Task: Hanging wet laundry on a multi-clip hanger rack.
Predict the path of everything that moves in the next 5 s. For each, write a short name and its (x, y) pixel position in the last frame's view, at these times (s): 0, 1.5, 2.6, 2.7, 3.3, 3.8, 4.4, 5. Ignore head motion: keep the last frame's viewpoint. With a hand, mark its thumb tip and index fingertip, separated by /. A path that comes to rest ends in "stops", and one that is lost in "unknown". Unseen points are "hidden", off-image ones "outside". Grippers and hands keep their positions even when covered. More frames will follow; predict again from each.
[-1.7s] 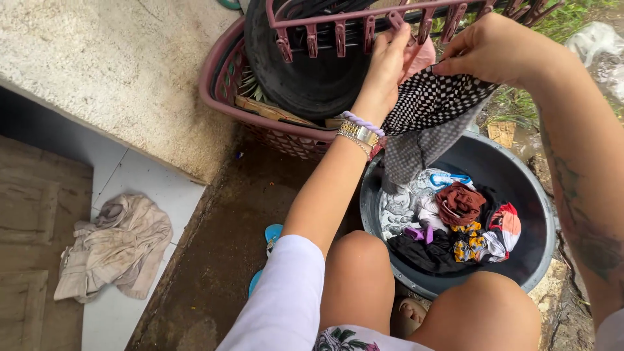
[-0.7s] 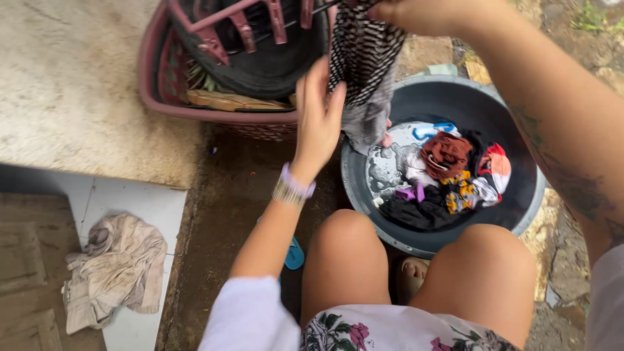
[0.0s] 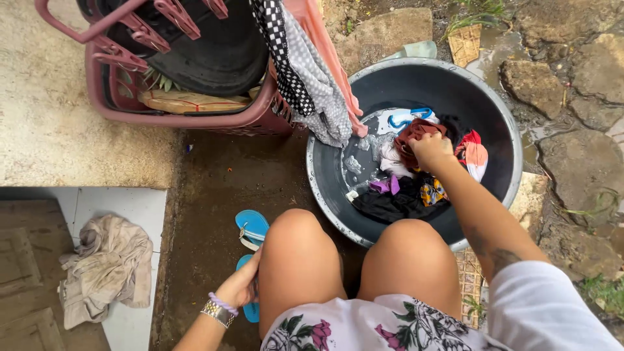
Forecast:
rust-brown underwear: (417, 138) (391, 68) (386, 109) (385, 104) (405, 91) (383, 104) (378, 87) (355, 117)
left hand: (264, 244)/(278, 260) (389, 61)/(389, 51) (385, 84)/(400, 60) (392, 83)/(404, 51) (377, 97)/(387, 80) (365, 58)/(376, 28) (345, 76)/(348, 9) (336, 59)/(328, 39)
right hand: (421, 158)/(416, 144) (465, 32)/(446, 66) (439, 46)/(429, 47) (426, 47)/(401, 58) (447, 96)/(467, 11) (438, 77)/(455, 29) (480, 45)/(469, 26) (366, 86)/(367, 78)

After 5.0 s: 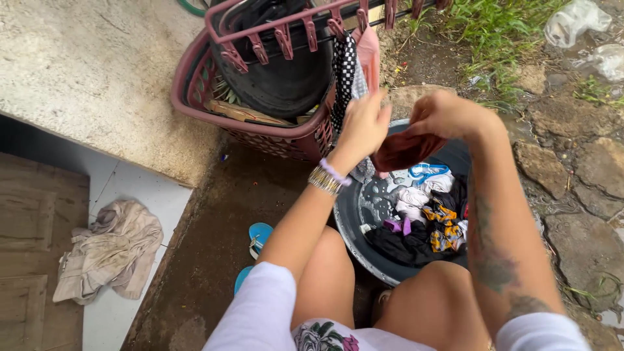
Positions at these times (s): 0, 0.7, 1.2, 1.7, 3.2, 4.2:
rust-brown underwear: (408, 149) (470, 61) (451, 52) (415, 57) stops
red, black and white striped garment: (465, 213) (465, 213) (465, 213) (465, 213) (501, 129) (489, 115)
left hand: (392, 107)/(387, 91) outside outside (439, 52)/(410, 24) (503, 135)/(511, 109) (455, 89)/(456, 84)
right hand: (412, 134)/(412, 128) (487, 34)/(481, 23) outside unknown

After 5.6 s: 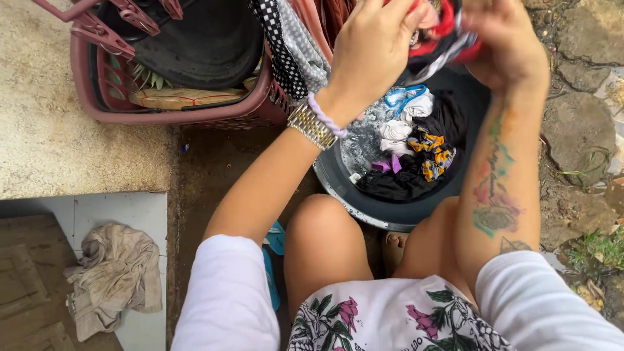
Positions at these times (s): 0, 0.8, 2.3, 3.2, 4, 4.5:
red, black and white striped garment: (441, 34) (455, 38) (554, 70) outside (479, 127) (507, 94)
left hand: (430, 17)/(427, 7) outside (552, 87)/(490, 22) unknown
right hand: (468, 16)/outside (430, 50)/(449, 41) outside (468, 96)/(464, 85) (530, 96)/(565, 67) (609, 55)/(607, 53)

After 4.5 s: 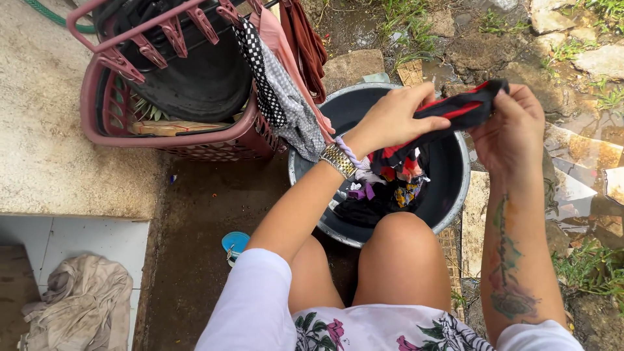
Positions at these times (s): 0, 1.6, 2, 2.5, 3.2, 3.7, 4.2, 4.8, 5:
red, black and white striped garment: (434, 122) (393, 75) (384, 71) (383, 46) (391, 44) (383, 53) (354, 112) (365, 67) (373, 71)
left hand: (446, 112)/(425, 105) (279, 22)/(279, 11) (322, 70)/(322, 40) outside outside (358, 8)/outside (336, 85)/(338, 80) (349, 12)/(322, 2) outside
right hand: (498, 92)/(496, 91) (523, 34)/(522, 42) (437, 10)/(425, 5) outside/(391, 3) outside (381, 28)/(387, 29) (367, 84)/(371, 84) (375, 63)/(365, 49) (384, 66)/(377, 55)

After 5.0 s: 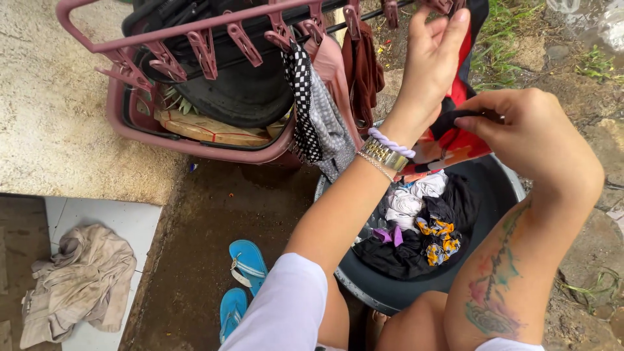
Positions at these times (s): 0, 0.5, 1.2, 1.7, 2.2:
red, black and white striped garment: (453, 122) (472, 107) (449, 106) (415, 88) (438, 104)
left hand: (458, 18)/(434, 7) (437, 0)/(449, 4) (435, 5)/outside (418, 160)/(380, 151) (454, 131)/(456, 124)
right hand: (472, 123)/(466, 107) (534, 55)/(526, 37) (472, 14)/(479, 7) (440, 148)/(475, 127) (457, 151)/(472, 132)

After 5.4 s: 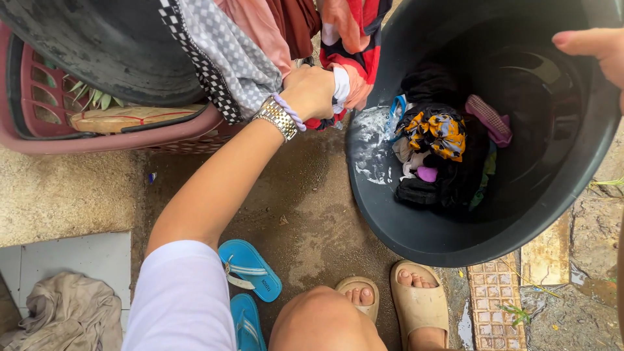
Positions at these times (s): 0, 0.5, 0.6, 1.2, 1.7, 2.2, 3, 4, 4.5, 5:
black-and-white checkered garment: (222, 59) (219, 59) (220, 58) (215, 54) (212, 50) (216, 42) (247, 62) stops
red, black and white striped garment: (351, 59) (349, 60) (349, 59) (349, 56) (354, 50) (359, 38) (342, 55) stops
dark gray plastic basin: (483, 127) (479, 129) (477, 128) (466, 126) hidden hidden (416, 169) stops
black and orange floral garment: (436, 134) (436, 134) (436, 134) (436, 134) (436, 134) (436, 134) (436, 134) (390, 133) (401, 129) (451, 70)
light pink garment: (261, 31) (257, 32) (257, 31) (252, 26) (250, 23) (243, 13) (281, 51) stops
left hand: (322, 113)/(322, 95) (321, 113)/(319, 95) (324, 113)/(320, 93) (323, 113)/(321, 93) (332, 109)/(328, 89) (357, 65)/(353, 37) (346, 141)/(347, 136) (369, 122)/(372, 113) (378, 135)/(389, 109) (354, 81)/(389, 76)
right hand: (590, 41)/(570, 61) (561, 39)/(562, 34) (559, 41)/(555, 37) (544, 35)/(544, 17) unknown

